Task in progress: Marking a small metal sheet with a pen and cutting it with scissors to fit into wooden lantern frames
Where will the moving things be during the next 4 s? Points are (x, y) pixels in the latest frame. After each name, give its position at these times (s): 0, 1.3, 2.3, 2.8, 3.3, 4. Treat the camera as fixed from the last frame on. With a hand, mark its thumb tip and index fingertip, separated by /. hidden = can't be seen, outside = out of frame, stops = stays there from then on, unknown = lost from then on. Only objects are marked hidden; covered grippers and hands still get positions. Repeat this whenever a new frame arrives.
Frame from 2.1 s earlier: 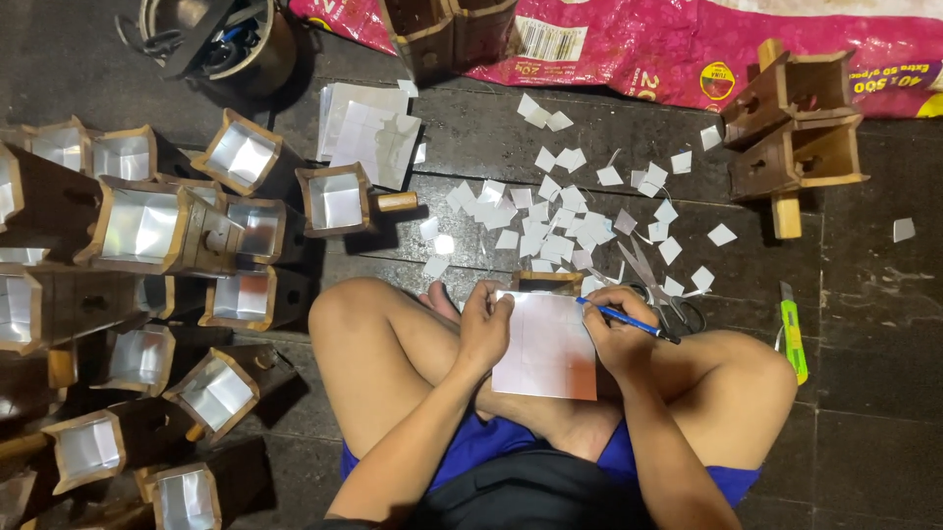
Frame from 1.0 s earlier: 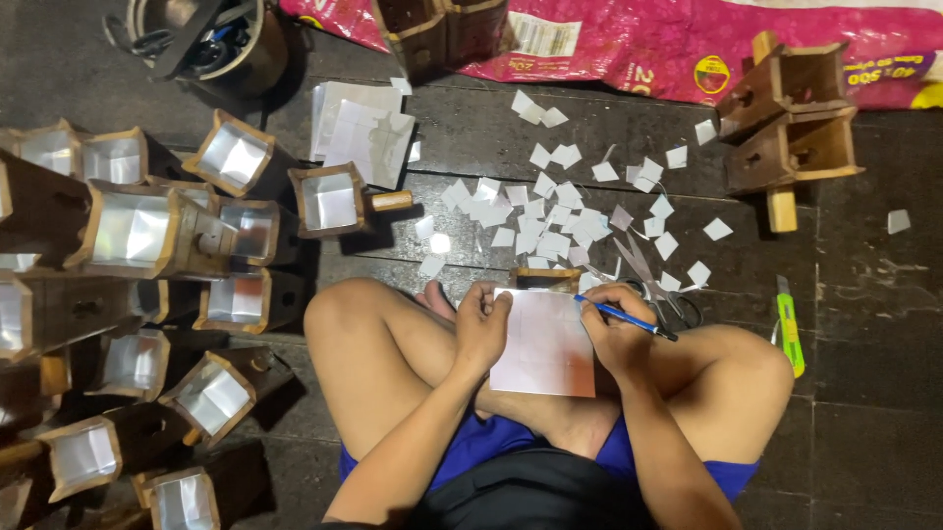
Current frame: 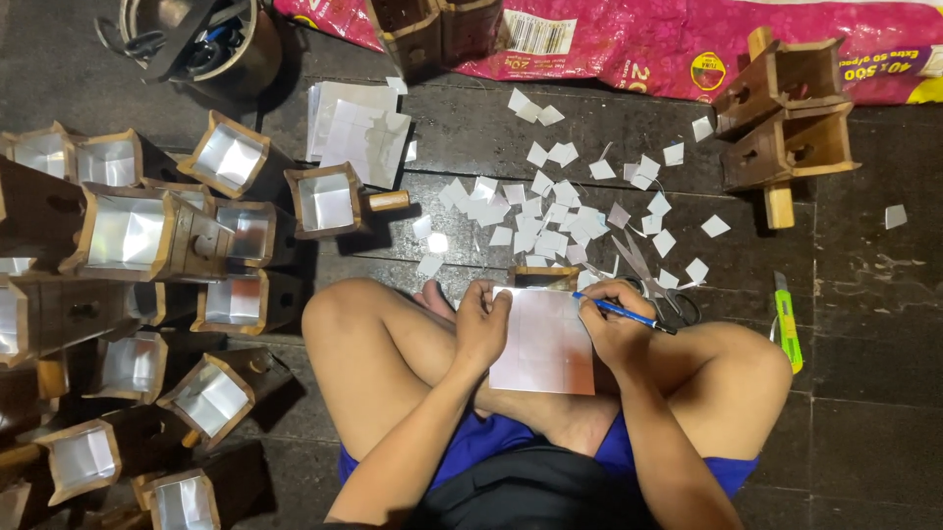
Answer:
blue pen: (623, 312) (565, 303) (560, 304) (563, 301) (561, 301) (568, 295)
right hand: (585, 300)/(587, 302) (526, 297)/(531, 296) (529, 298)/(528, 297) (529, 296)/(529, 293) (528, 298)/(527, 295) (536, 294)/(538, 287)

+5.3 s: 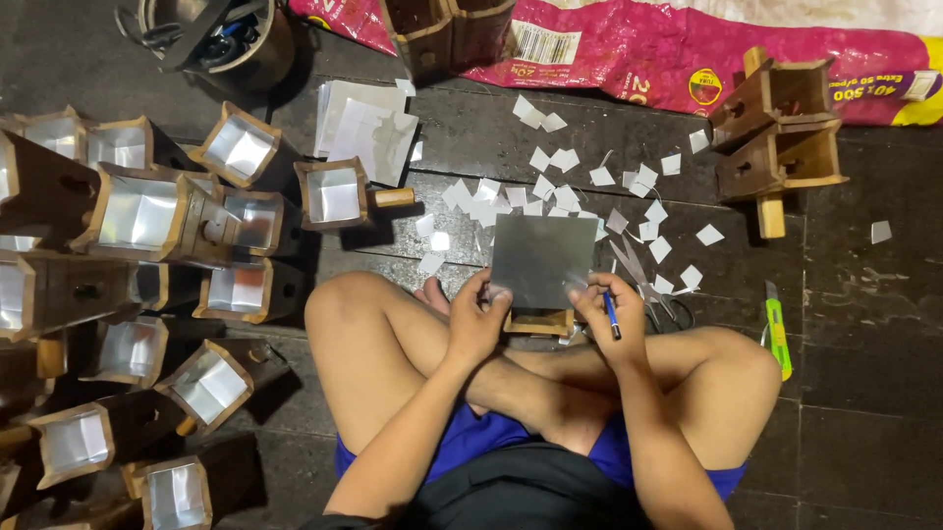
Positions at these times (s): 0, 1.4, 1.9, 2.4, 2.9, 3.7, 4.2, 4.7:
blue pen: (610, 311) (615, 313) (617, 315) (615, 317) (616, 317) (653, 332) (630, 331) (623, 331)
right hand: (574, 294)/(586, 285) (577, 297)/(585, 291) (578, 298)/(587, 290) (578, 299)/(586, 291) (578, 299)/(585, 291) (651, 296)/(629, 307) (584, 313)/(593, 316) (580, 314)/(588, 317)

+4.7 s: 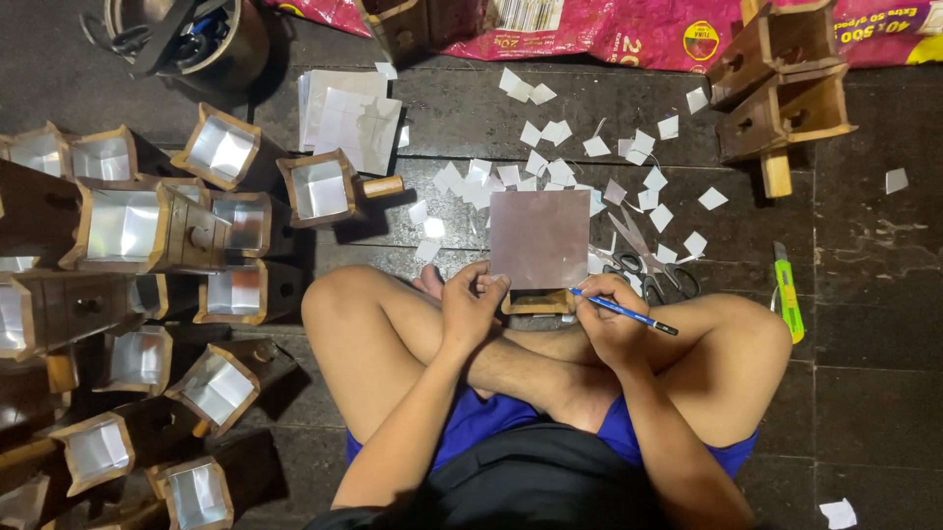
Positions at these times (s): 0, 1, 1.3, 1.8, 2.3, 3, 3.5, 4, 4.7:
blue pen: (622, 311) (617, 312) (619, 311) (617, 311) (618, 311) (619, 311) (635, 308) (560, 306) (550, 306)
right hand: (576, 296)/(585, 299) (574, 293)/(579, 298) (575, 294)/(580, 299) (574, 294)/(580, 300) (574, 292)/(582, 296) (574, 293)/(581, 295) (586, 288)/(595, 290) (524, 295)/(524, 297) (518, 293)/(516, 299)

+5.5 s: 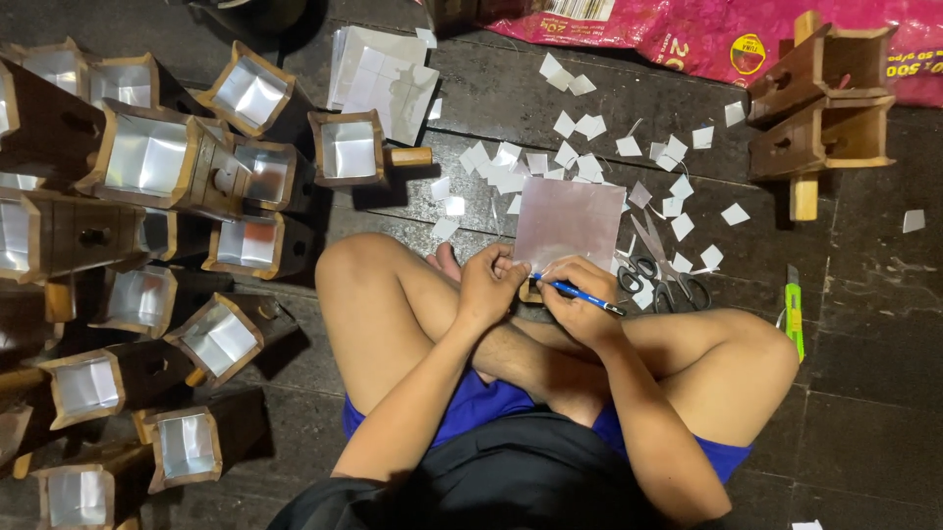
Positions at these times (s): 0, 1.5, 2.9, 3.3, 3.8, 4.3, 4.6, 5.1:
square metal sheet: (567, 231) (588, 234) (558, 314) stops
blue pen: (578, 294) (696, 274) (641, 287) (637, 292) (692, 301) (656, 301) (647, 299) (641, 295)
left hand: (526, 267)/(520, 255) (541, 248)/(535, 228) (520, 270)/(511, 245) (522, 270)/(517, 255) stops
right hand: (544, 280)/(544, 283) (642, 259)/(656, 251) (596, 293)/(598, 274) (591, 298)/(592, 279) (671, 272)/(666, 258) (602, 281)/(612, 280) (598, 285)/(605, 286) (596, 281)/(605, 283)

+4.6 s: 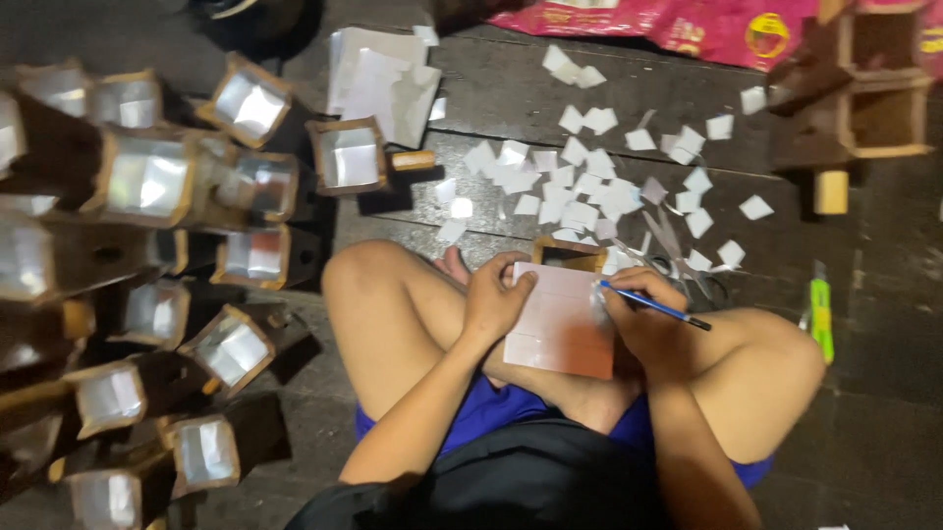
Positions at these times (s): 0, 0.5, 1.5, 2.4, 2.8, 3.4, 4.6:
blue pen: (653, 303) (647, 299) (648, 296) (647, 296) (647, 296) (645, 292) (583, 286)
right hand: (602, 289)/(609, 290) (600, 284)/(609, 286) (599, 279)/(606, 281) (603, 283)/(609, 280) (601, 284)/(606, 281) (603, 281)/(608, 275) (547, 277)/(547, 274)

